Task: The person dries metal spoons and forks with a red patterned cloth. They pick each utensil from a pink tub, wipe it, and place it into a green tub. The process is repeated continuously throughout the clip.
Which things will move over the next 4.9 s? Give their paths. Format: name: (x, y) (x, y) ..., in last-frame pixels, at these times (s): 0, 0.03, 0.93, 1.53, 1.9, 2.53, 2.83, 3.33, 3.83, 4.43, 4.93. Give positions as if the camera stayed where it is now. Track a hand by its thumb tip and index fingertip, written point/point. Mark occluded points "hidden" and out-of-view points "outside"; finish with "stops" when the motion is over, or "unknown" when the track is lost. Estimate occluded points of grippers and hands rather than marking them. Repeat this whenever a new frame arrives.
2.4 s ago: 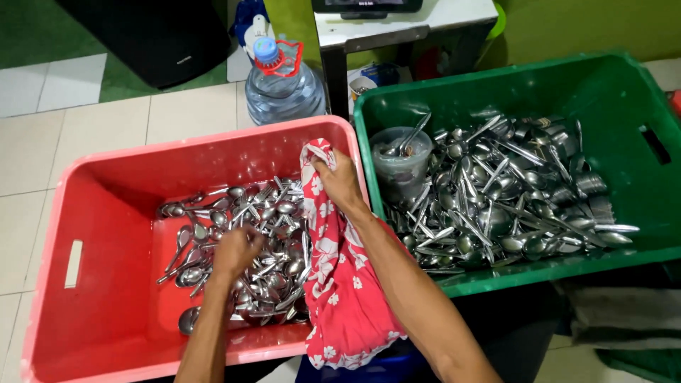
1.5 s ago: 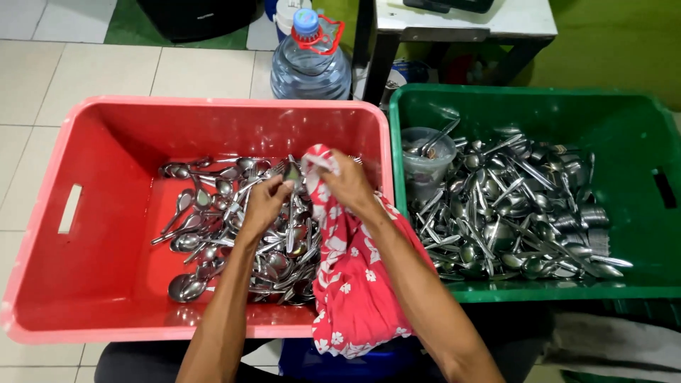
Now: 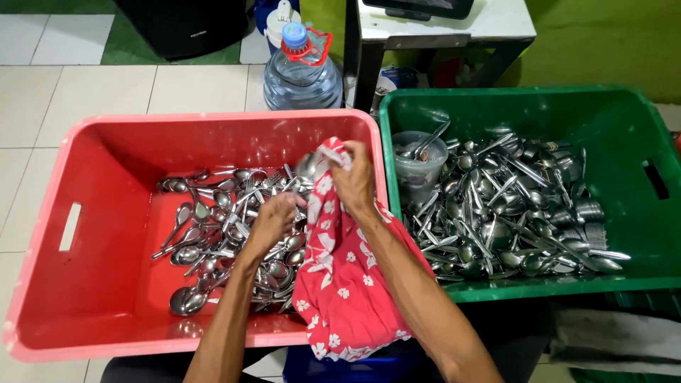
red floral cloth: (346, 274) (345, 275) (350, 278) (350, 279) (355, 280) (360, 286) (349, 279) (350, 286) (344, 276) (356, 275) (355, 288)
metal spoon: (295, 184) (292, 183) (295, 190) (285, 186) (298, 186) (295, 188) (305, 182) (295, 177) (304, 173) (266, 193) (253, 193)
left hand: (290, 202)/(302, 206) (284, 200)/(299, 202) (287, 202)/(298, 211) (280, 198)/(290, 208) (294, 203)/(299, 210) (291, 206)/(288, 212) (300, 203)/(305, 207) (298, 204)/(297, 202) (307, 219)/(299, 232) (240, 186)/(244, 187) (242, 190)/(246, 185)
right hand: (332, 162)/(341, 151) (337, 159)/(348, 144) (316, 170)/(314, 165) (290, 180)/(282, 166) (312, 163)/(305, 152) (302, 188)/(303, 190) (328, 159)/(322, 154) (295, 183)/(300, 191) (308, 172)/(309, 179) (314, 164)/(313, 175) (273, 201)/(263, 180)

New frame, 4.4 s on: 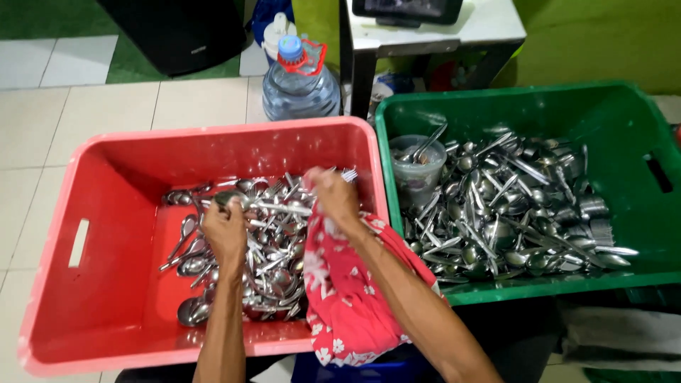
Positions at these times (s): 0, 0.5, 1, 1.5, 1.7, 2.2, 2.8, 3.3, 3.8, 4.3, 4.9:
red floral cloth: (353, 282) (352, 294) (349, 287) (349, 298) (349, 296) (351, 294) (346, 281) (346, 285) (354, 298) (353, 294) (340, 282)
metal spoon: (261, 204) (247, 205) (258, 205) (255, 212) (244, 218) (236, 198) (284, 200) (291, 197) (303, 192) (239, 210) hidden
left hand: (235, 199)/(239, 200) (236, 203)/(240, 198) (242, 195)/(241, 195) (238, 201)/(246, 205) (219, 202)/(223, 208) (240, 199)/(256, 196) (278, 216)/(292, 223) (286, 214)/(298, 210) (298, 221)/(297, 204) (235, 203)/(229, 195) (294, 154)/(300, 139)
right hand: (307, 174)/(307, 184) (267, 212)/(257, 192) (293, 192)/(295, 181) (270, 233)/(270, 234) (269, 240)/(274, 242) (277, 227)/(282, 230) (304, 186)/(294, 175) (300, 175)/(300, 164) (298, 195)/(303, 204) (273, 232)/(292, 243) (291, 216)/(283, 198)

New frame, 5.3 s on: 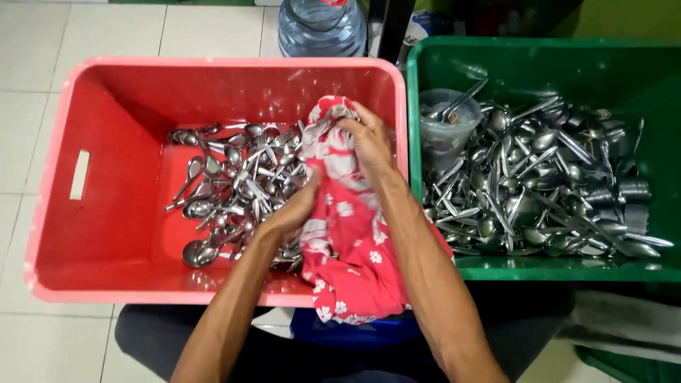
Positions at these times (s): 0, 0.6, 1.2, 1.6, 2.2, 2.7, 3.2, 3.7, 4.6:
red floral cloth: (351, 218) (354, 224) (362, 224) (362, 227) (360, 235) (358, 231) (357, 232) (366, 243) (360, 239)
metal spoon: hidden hidden (169, 170) (174, 180) (244, 115) (279, 130) (285, 134) (307, 138) (311, 143)
left hand: (327, 162)/(342, 185) (260, 187)/(262, 183) (179, 186)/(174, 192) (178, 190)/(173, 197) (246, 144)/(256, 148) (277, 156)/(285, 164) (274, 153)/(283, 163) (293, 156)/(306, 173) (301, 163)/(308, 180)
right hand: (336, 124)/(333, 103) (343, 119)/(344, 108) (341, 122)/(340, 114) (345, 123)/(344, 118) (337, 131)/(338, 120) (340, 126)/(346, 133) (344, 116)/(347, 108) (318, 136)/(318, 125) (328, 130)/(334, 120)

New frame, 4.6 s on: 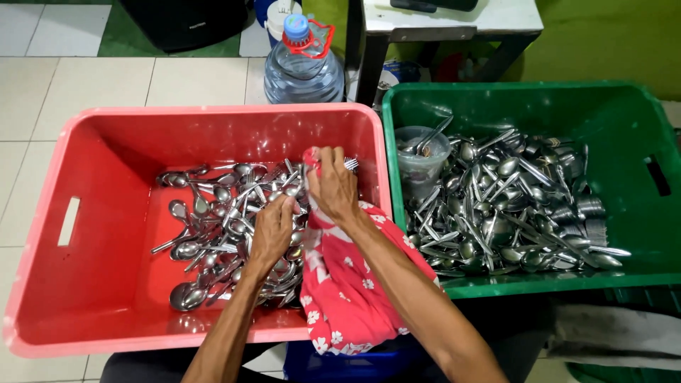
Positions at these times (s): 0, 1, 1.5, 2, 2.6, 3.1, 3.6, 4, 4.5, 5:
red floral cloth: (349, 271) (350, 276) (350, 271) (347, 265) (340, 259) (340, 265) (344, 270) (343, 270) (342, 267) (352, 286)
metal spoon: (298, 184) (286, 184) (301, 202) (295, 181) (303, 183) (301, 178) (292, 171) (303, 166) (312, 165) (267, 200)
left hand: (289, 203)/(296, 218) (276, 197)/(285, 212) (300, 213)/(295, 220) (279, 196)/(291, 207) (286, 196)/(288, 212) (279, 198)/(286, 211) (286, 193)/(294, 209) (295, 191)/(285, 188) (316, 223)/(310, 230) (250, 182)/(269, 174)
right hand: (312, 172)/(317, 162) (294, 174)/(286, 165) (326, 167)/(314, 158) (329, 159)/(327, 144) (329, 159)/(321, 158) (315, 166)/(308, 173) (301, 171)/(293, 159) (305, 170)/(301, 159) (308, 159)/(303, 158) (276, 213)/(270, 218)

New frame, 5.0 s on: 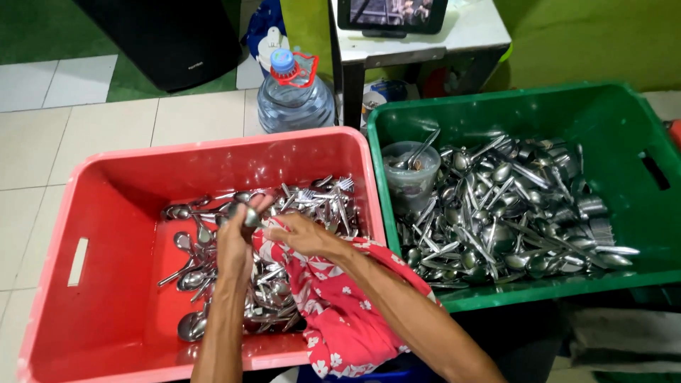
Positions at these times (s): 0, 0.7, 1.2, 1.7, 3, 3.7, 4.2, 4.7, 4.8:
red floral cloth: (349, 300) (349, 296) (349, 285) (348, 296) (348, 296) (349, 296) (347, 280) (352, 296) (352, 298)
metal spoon: (260, 221) (264, 217) (281, 207) (261, 231) (252, 205) (280, 211) (286, 201) (284, 197) (280, 201)
left hand: (242, 205)/(260, 196) (233, 210)/(245, 205) (253, 215)/(260, 217) (235, 213)/(242, 216) (272, 217)/(277, 208) (284, 221)/(292, 232) (274, 223)/(288, 230) (279, 228)/(286, 225) (278, 228)/(282, 221)
right hand: (270, 234)/(264, 238) (281, 224)/(286, 225) (339, 163)/(354, 161) (282, 211)/(271, 198) (278, 233)/(279, 234) (284, 197)/(274, 190) (323, 175)/(326, 163) (285, 205)/(281, 193) (280, 215)/(277, 203)

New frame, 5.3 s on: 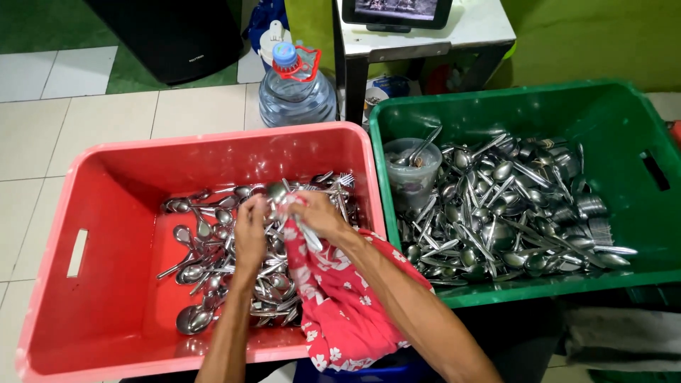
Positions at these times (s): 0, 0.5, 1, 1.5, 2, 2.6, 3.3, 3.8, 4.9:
red floral cloth: (346, 293) (353, 301) (361, 305) (356, 301) (350, 290) (357, 305) (347, 303) (361, 315) (351, 303)
metal spoon: (295, 216) (250, 234) (235, 234) (271, 215) (272, 209) (244, 231) (232, 233) (419, 186) hidden
left hand: (261, 202)/(260, 198) (215, 214)/(226, 205) (199, 214)/(210, 203) (265, 203)/(286, 194) (250, 205)/(268, 202) (207, 213)/(228, 203) (189, 211)/(209, 207) (392, 199)/(338, 156) (404, 216)/(443, 204)
right hand: (282, 211)/(280, 206) (277, 242)/(282, 251) (272, 255)/(259, 253) (275, 215)/(268, 204) (297, 203)/(287, 191) (269, 233)/(261, 224) (264, 246)/(271, 264) (275, 249)/(288, 252) (279, 246)/(293, 260)

